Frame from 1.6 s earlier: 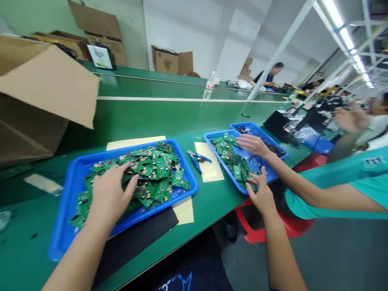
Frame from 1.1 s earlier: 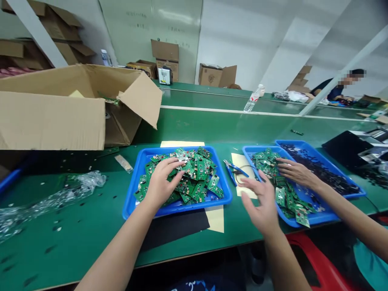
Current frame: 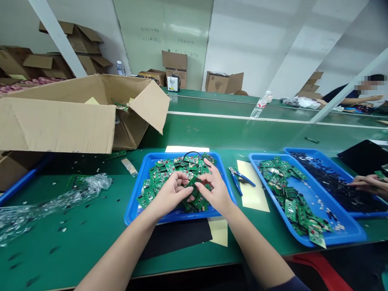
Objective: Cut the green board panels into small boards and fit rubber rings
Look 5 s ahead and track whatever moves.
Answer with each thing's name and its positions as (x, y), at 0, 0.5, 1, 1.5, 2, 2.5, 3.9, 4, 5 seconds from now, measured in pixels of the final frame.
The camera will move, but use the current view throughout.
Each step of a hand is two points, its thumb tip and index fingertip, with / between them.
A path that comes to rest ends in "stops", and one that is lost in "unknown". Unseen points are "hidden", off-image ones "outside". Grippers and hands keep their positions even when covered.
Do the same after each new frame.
small green circuit board: (193, 185) (162, 176) (186, 188) (187, 187) (190, 195) (190, 200) (190, 196) (189, 196) (195, 188)
thin black rubber strip: (193, 153) (212, 165) (202, 185) (198, 183) (198, 183) (198, 185) (199, 182) (199, 182) (209, 175)
left hand: (196, 188)/(190, 181) (178, 177)/(174, 180) (197, 193)/(186, 201) (199, 192)/(200, 186) (198, 186)/(199, 197) (197, 190)/(200, 198) (195, 183)/(193, 199) (193, 182)/(193, 198) (199, 192)/(205, 177)
right hand: (198, 184)/(202, 161) (215, 174)/(211, 166) (201, 186)/(190, 176) (201, 184)/(201, 186) (201, 189)/(201, 193) (201, 190)/(200, 195) (202, 185)/(202, 177) (201, 186)/(201, 174) (205, 183)/(204, 188)

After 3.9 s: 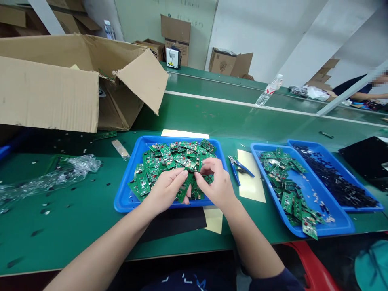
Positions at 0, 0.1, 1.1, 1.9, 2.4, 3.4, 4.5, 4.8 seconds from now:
small green circuit board: (185, 186) (183, 185) (191, 177) (190, 171) (191, 172) (186, 174) (189, 182) (195, 179)
thin black rubber strip: (195, 171) (195, 171) (207, 164) (223, 165) (219, 196) (191, 169) (199, 168) (200, 170)
left hand: (190, 172)/(188, 189) (189, 171)/(188, 188) (195, 182)/(203, 166) (193, 177)/(191, 169) (190, 177)/(194, 166) (191, 174)/(189, 163) (195, 181)/(196, 179) (197, 187)/(198, 176)
right hand: (199, 175)/(199, 166) (198, 176)/(198, 163) (202, 173)/(200, 178) (201, 179)/(195, 178) (197, 180)/(197, 188) (192, 178)/(191, 171) (212, 169)/(211, 157) (204, 173)/(203, 177)

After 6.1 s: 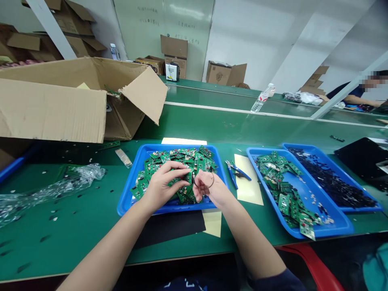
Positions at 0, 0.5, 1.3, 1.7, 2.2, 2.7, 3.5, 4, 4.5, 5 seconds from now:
small green circuit board: (190, 176) (191, 178) (183, 185) (189, 192) (278, 163) hidden hidden hidden hidden hidden
small green circuit board: hidden hidden hidden hidden hidden (154, 158) (182, 189) (175, 175) (175, 174) (181, 176)
thin black rubber strip: (206, 186) (209, 190) (194, 170) (199, 164) (226, 151) (251, 139) (183, 174) (192, 179) (191, 175) (194, 175)
left hand: (188, 181)/(192, 173) (191, 186)/(193, 175) (187, 174)/(188, 185) (194, 183)/(197, 185) (173, 173)/(170, 160) (144, 149)/(150, 159) (195, 197)/(196, 195) (188, 177)/(182, 184) (187, 176)/(177, 185) (192, 178)/(184, 186)
right hand: (197, 172)/(196, 188) (193, 183)/(195, 192) (203, 174)/(206, 161) (197, 177)/(198, 165) (275, 167)/(282, 157) (243, 158)/(251, 143) (190, 192)/(184, 172) (195, 184)/(186, 179) (193, 181)/(191, 160) (193, 181)/(193, 182)

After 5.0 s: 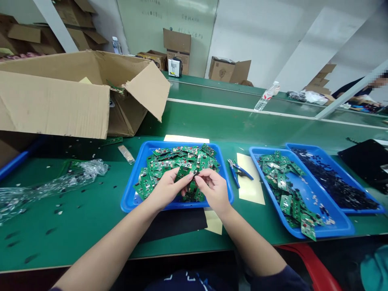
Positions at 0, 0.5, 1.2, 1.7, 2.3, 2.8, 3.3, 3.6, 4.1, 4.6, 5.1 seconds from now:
small green circuit board: (184, 174) (186, 185) (190, 187) (188, 186) (191, 183) (196, 179) (195, 175) (198, 176) (197, 172) stops
thin black rubber strip: (197, 173) (196, 175) (195, 176) (196, 174) (196, 174) (199, 172) (200, 171) (202, 172) (208, 178) (207, 187) (199, 172)
left hand: (195, 175)/(187, 184) (193, 176)/(193, 186) (196, 183)/(196, 195) (194, 176)/(191, 192) (192, 175)/(192, 192) (195, 180)/(194, 195) (192, 180)/(199, 167) (194, 183)/(203, 167) (191, 179)/(200, 163) (191, 178)/(198, 166) (195, 180)/(198, 167)
right hand: (196, 179)/(196, 180) (199, 181)/(198, 187) (198, 181)/(200, 189) (198, 179)/(202, 171) (200, 176)/(196, 178) (204, 174)/(197, 173) (201, 176)/(199, 179) (204, 175)/(203, 178) (207, 173)/(200, 171) (198, 181)/(200, 189) (200, 174)/(202, 172)

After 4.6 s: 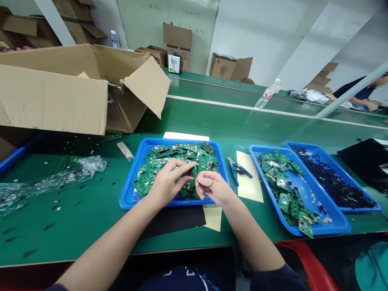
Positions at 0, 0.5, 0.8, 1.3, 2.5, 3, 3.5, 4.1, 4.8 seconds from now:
small green circuit board: (195, 171) (193, 171) (194, 171) (197, 173) (195, 172) (196, 172) (196, 172) (192, 170) (228, 171)
thin black rubber strip: (206, 184) (198, 169) (197, 168) (200, 171) (202, 170) (204, 182) (204, 182) (197, 177) (238, 149)
left hand: (190, 175)/(197, 163) (194, 178)/(197, 165) (194, 177)/(197, 164) (196, 181)/(202, 171) (193, 177)/(197, 167) (189, 176)/(199, 171) (190, 177)/(199, 168) (190, 170)/(197, 168) (202, 182)/(206, 174)
right hand: (197, 178)/(199, 186) (199, 171)/(201, 170) (195, 175)/(194, 174) (200, 171)/(200, 175) (204, 176)/(202, 179) (200, 174)/(200, 185) (200, 176)/(200, 186) (196, 179)/(197, 184) (235, 166)/(237, 151)

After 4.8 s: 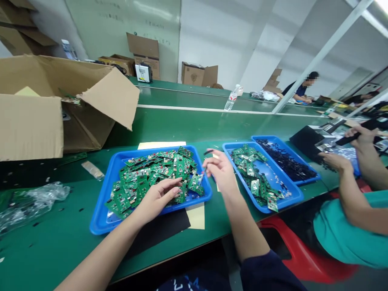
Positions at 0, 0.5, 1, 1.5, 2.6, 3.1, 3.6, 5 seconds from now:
small green circuit board: (203, 173) (261, 165) hidden hidden hidden hidden hidden hidden
thin black rubber strip: hidden hidden hidden hidden hidden (121, 247) (127, 248) (195, 155)
left hand: (179, 188)/(184, 180) (177, 182)/(180, 177) (178, 185)/(180, 180) (169, 183)/(174, 177) (122, 257)/(114, 248) (125, 261)/(118, 242) (118, 261)/(121, 257) (185, 167)/(183, 164)
right hand: (208, 167)/(209, 153) (260, 165)/(264, 155) (222, 166)/(220, 167) (216, 169)/(219, 168) (150, 244)/(144, 246) (126, 248)/(125, 249) (139, 238)/(137, 246) (196, 157)/(196, 156)

